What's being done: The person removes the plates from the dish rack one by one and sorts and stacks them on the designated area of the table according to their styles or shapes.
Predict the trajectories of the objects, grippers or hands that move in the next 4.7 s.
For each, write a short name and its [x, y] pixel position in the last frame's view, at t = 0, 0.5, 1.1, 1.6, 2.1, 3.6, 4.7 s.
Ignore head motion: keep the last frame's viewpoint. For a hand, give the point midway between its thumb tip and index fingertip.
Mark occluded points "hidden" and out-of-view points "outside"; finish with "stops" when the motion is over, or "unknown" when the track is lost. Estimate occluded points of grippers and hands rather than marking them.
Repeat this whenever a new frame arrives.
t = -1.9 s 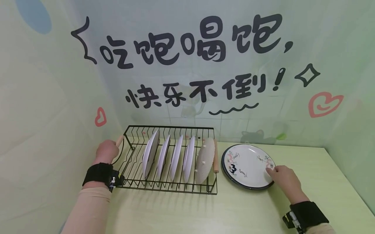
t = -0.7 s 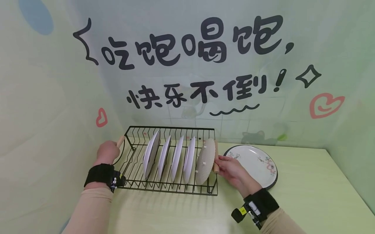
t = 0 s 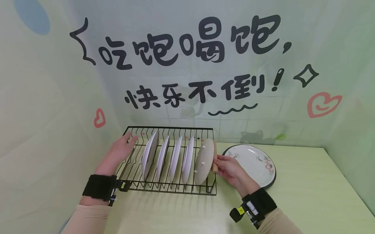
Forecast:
large white plate with red Chinese characters: [150, 155] [150, 154] [149, 153] [146, 153] [145, 151] [164, 139] [195, 154]
left hand: [134, 133] [149, 145] [145, 143] [140, 142] [132, 140] [138, 143] [165, 149]
right hand: [210, 156] [210, 156] [210, 156] [210, 156] [210, 156] [210, 156] [224, 146]

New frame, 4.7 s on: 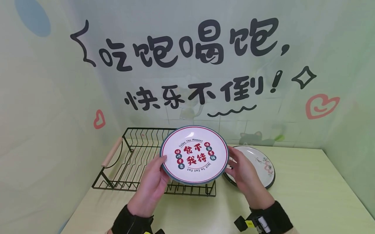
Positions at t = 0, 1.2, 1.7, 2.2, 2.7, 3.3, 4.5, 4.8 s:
large white plate with red Chinese characters: [195, 155] [211, 154] [222, 152] [226, 153] [233, 154] [261, 155] [304, 174] [307, 175]
left hand: [165, 150] [150, 145] [122, 139] [113, 145] [110, 147] [114, 150] [110, 154] [110, 154]
right hand: [224, 147] [234, 153] [244, 151] [248, 152] [254, 154] [280, 163] [316, 188] [318, 188]

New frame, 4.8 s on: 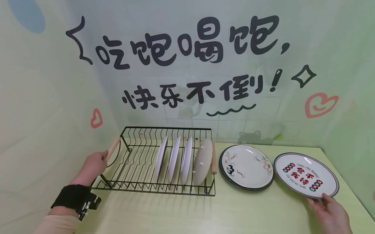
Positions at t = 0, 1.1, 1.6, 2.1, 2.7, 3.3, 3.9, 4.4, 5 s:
left hand: [107, 154] [108, 154] [109, 154] [108, 155] [107, 156] [108, 155] [108, 156] [108, 155] [137, 146]

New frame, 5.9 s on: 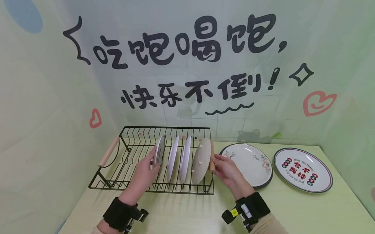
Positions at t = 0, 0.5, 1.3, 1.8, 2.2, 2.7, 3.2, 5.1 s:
small white plate with red Chinese characters: [159, 156] [152, 151] [144, 139] [162, 139] [171, 144] [184, 147] [199, 150] hidden
left hand: [157, 153] [144, 149] [128, 145] [141, 145] [149, 148] [162, 151] [176, 153] [103, 150]
right hand: [209, 155] [209, 155] [209, 155] [209, 155] [210, 155] [220, 149] [218, 151] unknown

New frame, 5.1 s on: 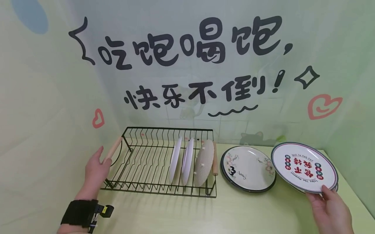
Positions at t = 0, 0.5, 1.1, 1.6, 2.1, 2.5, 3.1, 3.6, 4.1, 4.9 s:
small white plate with red Chinese characters: hidden hidden [313, 180] [311, 176] [308, 173] stops

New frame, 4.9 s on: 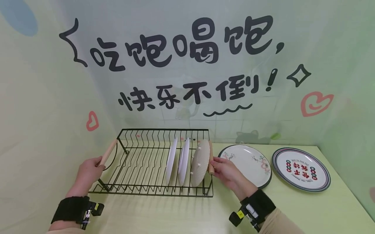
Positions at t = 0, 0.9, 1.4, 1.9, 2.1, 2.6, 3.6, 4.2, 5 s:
white plate with orange sunburst pattern: [171, 161] [171, 161] [171, 161] [172, 159] [171, 159] [166, 158] [156, 146] [175, 150] [196, 156]
left hand: [104, 159] [121, 150] [163, 157] [171, 158] [170, 157] [160, 155] [141, 153] [155, 156] [174, 160]
right hand: [207, 158] [207, 158] [207, 158] [207, 158] [207, 158] [207, 158] [207, 158] [208, 158] [222, 151]

